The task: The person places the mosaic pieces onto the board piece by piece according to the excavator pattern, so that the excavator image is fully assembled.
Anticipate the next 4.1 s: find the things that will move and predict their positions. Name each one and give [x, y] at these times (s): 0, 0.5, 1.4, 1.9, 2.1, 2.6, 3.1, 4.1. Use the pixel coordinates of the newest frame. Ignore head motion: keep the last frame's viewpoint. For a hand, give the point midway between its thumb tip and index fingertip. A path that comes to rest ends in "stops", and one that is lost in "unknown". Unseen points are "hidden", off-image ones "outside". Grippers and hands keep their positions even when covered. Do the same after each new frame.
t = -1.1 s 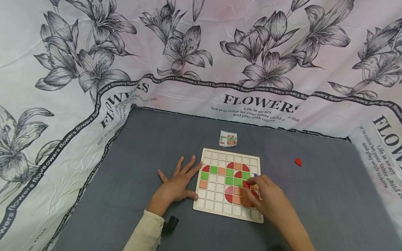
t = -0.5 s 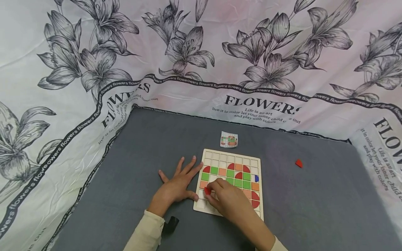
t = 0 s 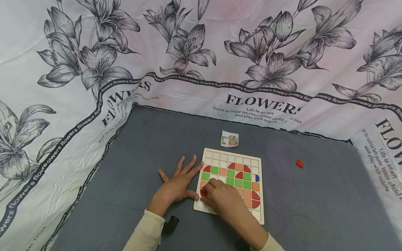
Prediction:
red quarter-circle mosaic piece: [300, 164] [300, 164] [300, 164] [300, 164] [300, 164] [300, 163] [299, 162] [281, 158]
right hand: [206, 194] [204, 194] [217, 184] [262, 165] [282, 162] [300, 160] [301, 160] [284, 157]

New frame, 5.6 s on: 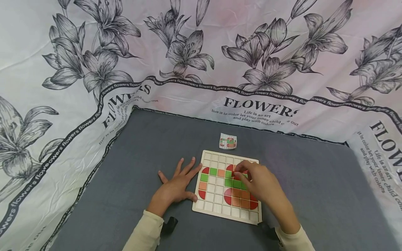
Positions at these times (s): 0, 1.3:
red quarter-circle mosaic piece: [233, 174] [209, 196]
right hand: [238, 174] [213, 194]

